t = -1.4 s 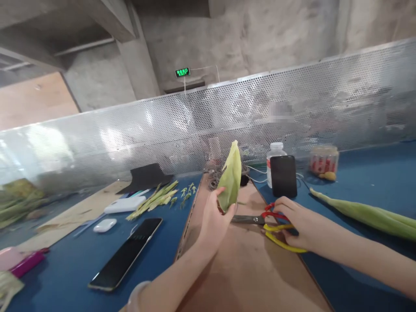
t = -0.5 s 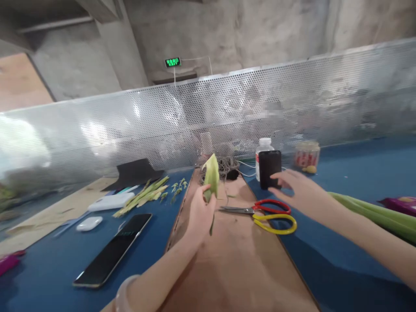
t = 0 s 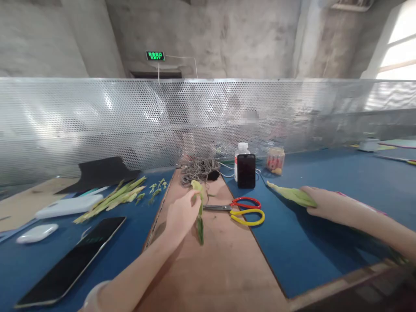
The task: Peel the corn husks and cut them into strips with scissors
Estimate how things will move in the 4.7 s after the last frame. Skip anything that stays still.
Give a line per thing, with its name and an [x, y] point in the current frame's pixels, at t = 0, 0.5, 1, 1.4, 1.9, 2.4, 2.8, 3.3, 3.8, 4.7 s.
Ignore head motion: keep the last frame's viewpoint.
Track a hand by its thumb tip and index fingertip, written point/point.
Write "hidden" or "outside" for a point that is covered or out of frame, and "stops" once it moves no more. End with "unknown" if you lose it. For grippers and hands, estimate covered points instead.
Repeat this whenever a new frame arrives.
short corn husk piece: [200, 201] [189, 196] [191, 188] stops
long corn husk bundle with stalk: [303, 198] [264, 201] [236, 224] [227, 233] [217, 228] [219, 232] stops
left hand: [198, 199]/[201, 195] [215, 193]/[226, 192] [200, 189]/[211, 185] [208, 189]/[211, 187] [211, 194]/[206, 191] [213, 203]/[206, 200] [214, 204]/[206, 201] [214, 204]/[207, 201] [213, 204]/[206, 198] [212, 200]/[209, 195]
right hand: [310, 205]/[301, 199] [236, 198]/[223, 191] [213, 177]/[214, 175] [209, 186]/[211, 188] [204, 178]/[209, 184] [215, 183]/[219, 190] [212, 181]/[219, 189] [215, 184]/[219, 191] stops

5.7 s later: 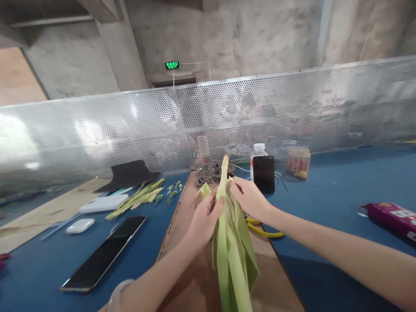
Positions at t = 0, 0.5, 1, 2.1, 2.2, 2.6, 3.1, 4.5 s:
long corn husk bundle with stalk: [231, 243] [233, 242] [231, 242] [228, 245] [226, 244] [233, 247] [224, 254] [208, 257]
broad green corn husk leaf: hidden hidden [248, 252] [251, 253] [251, 253] [261, 259] [257, 265] [252, 263]
left hand: [223, 198]/[226, 192] [225, 201]/[228, 206] [224, 200]/[229, 195] [226, 201]/[224, 203] [226, 201]/[224, 203] [219, 192]/[222, 191] [212, 189]/[216, 189] [207, 187]/[216, 189]
right hand: [232, 183]/[236, 193] [232, 186]/[237, 194] [229, 183]/[230, 193] [231, 185]/[232, 195] [231, 185]/[229, 195] [227, 192]/[232, 200] [218, 203]/[212, 209] [211, 206]/[209, 210]

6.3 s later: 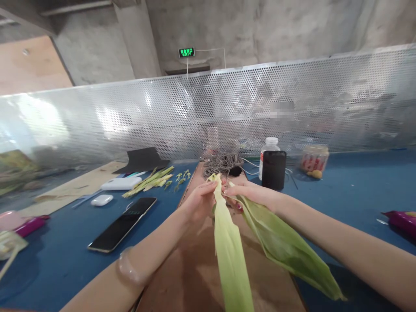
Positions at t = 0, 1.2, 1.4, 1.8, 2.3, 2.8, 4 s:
long corn husk bundle with stalk: [229, 243] [225, 241] [224, 241] [216, 241] [216, 241] [214, 242] [221, 244]
left hand: [220, 183]/[227, 184] [210, 178]/[210, 182] [210, 178]/[210, 182] [211, 179]/[210, 183] [211, 179]/[212, 183] [210, 179]/[212, 181] [215, 182]/[213, 188]

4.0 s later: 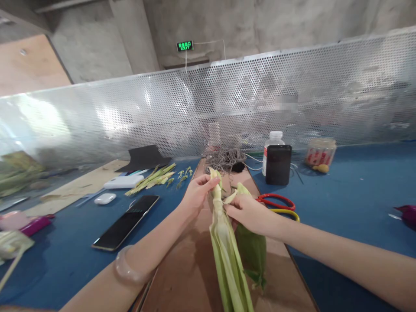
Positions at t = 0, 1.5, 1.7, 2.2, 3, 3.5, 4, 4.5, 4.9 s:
long corn husk bundle with stalk: [226, 243] [237, 243] [237, 242] [238, 243] [237, 242] [233, 242] [233, 243] [225, 244] [226, 243]
long green corn husk leaf: hidden hidden hidden hidden hidden [264, 253] [273, 251] [280, 251] [282, 247]
left hand: [218, 179]/[216, 185] [212, 172]/[214, 174] [211, 172]/[214, 174] [211, 174]/[215, 175] [223, 180]/[224, 185] [222, 180]/[225, 183] [223, 181]/[226, 185] [223, 181]/[227, 183] [206, 171]/[211, 175]
right hand: [225, 208]/[231, 218] [229, 202]/[235, 210] [227, 199]/[231, 210] [228, 199]/[232, 211] [232, 198]/[235, 207] [228, 189]/[234, 201] [230, 189]/[235, 203] [229, 190]/[227, 202] [231, 186]/[233, 197]

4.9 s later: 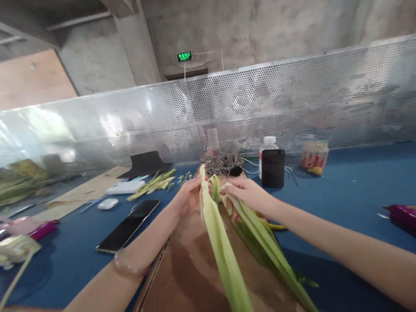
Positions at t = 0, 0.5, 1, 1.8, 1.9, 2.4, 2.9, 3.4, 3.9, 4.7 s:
long corn husk bundle with stalk: [221, 243] [230, 242] [223, 242] [223, 242] [223, 242] [223, 240] [220, 239] [218, 242] [221, 245] [229, 245]
left hand: [203, 176]/[207, 179] [211, 182]/[206, 182] [213, 183]/[210, 183] [213, 181]/[209, 185] [213, 182]/[210, 185] [216, 183]/[213, 186] [220, 188]/[217, 188] [220, 188]/[216, 192] [222, 190]/[219, 194] [218, 187]/[218, 194]
right hand: [225, 189]/[227, 199] [228, 193]/[225, 193] [220, 215]/[217, 222] [222, 216]/[210, 213] [222, 217]/[211, 212] [223, 216]/[214, 215] [235, 219]/[219, 216] [218, 217]/[216, 220] [218, 218]/[220, 223] unknown

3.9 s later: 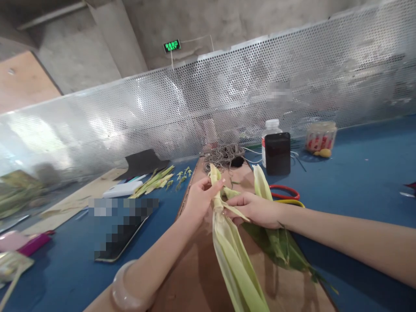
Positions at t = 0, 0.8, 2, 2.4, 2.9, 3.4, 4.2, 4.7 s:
long corn husk bundle with stalk: [229, 244] [238, 243] [238, 242] [241, 243] [233, 242] [206, 241] [201, 237] [211, 232]
pale green corn husk leaf: hidden hidden hidden hidden hidden [248, 257] [248, 246] [245, 254]
left hand: [224, 182]/[221, 186] [219, 179]/[221, 187] [218, 175]/[222, 181] [215, 175]/[220, 181] [216, 173]/[226, 175] [225, 182]/[229, 179] [213, 174]/[215, 171] [215, 175]/[212, 179]

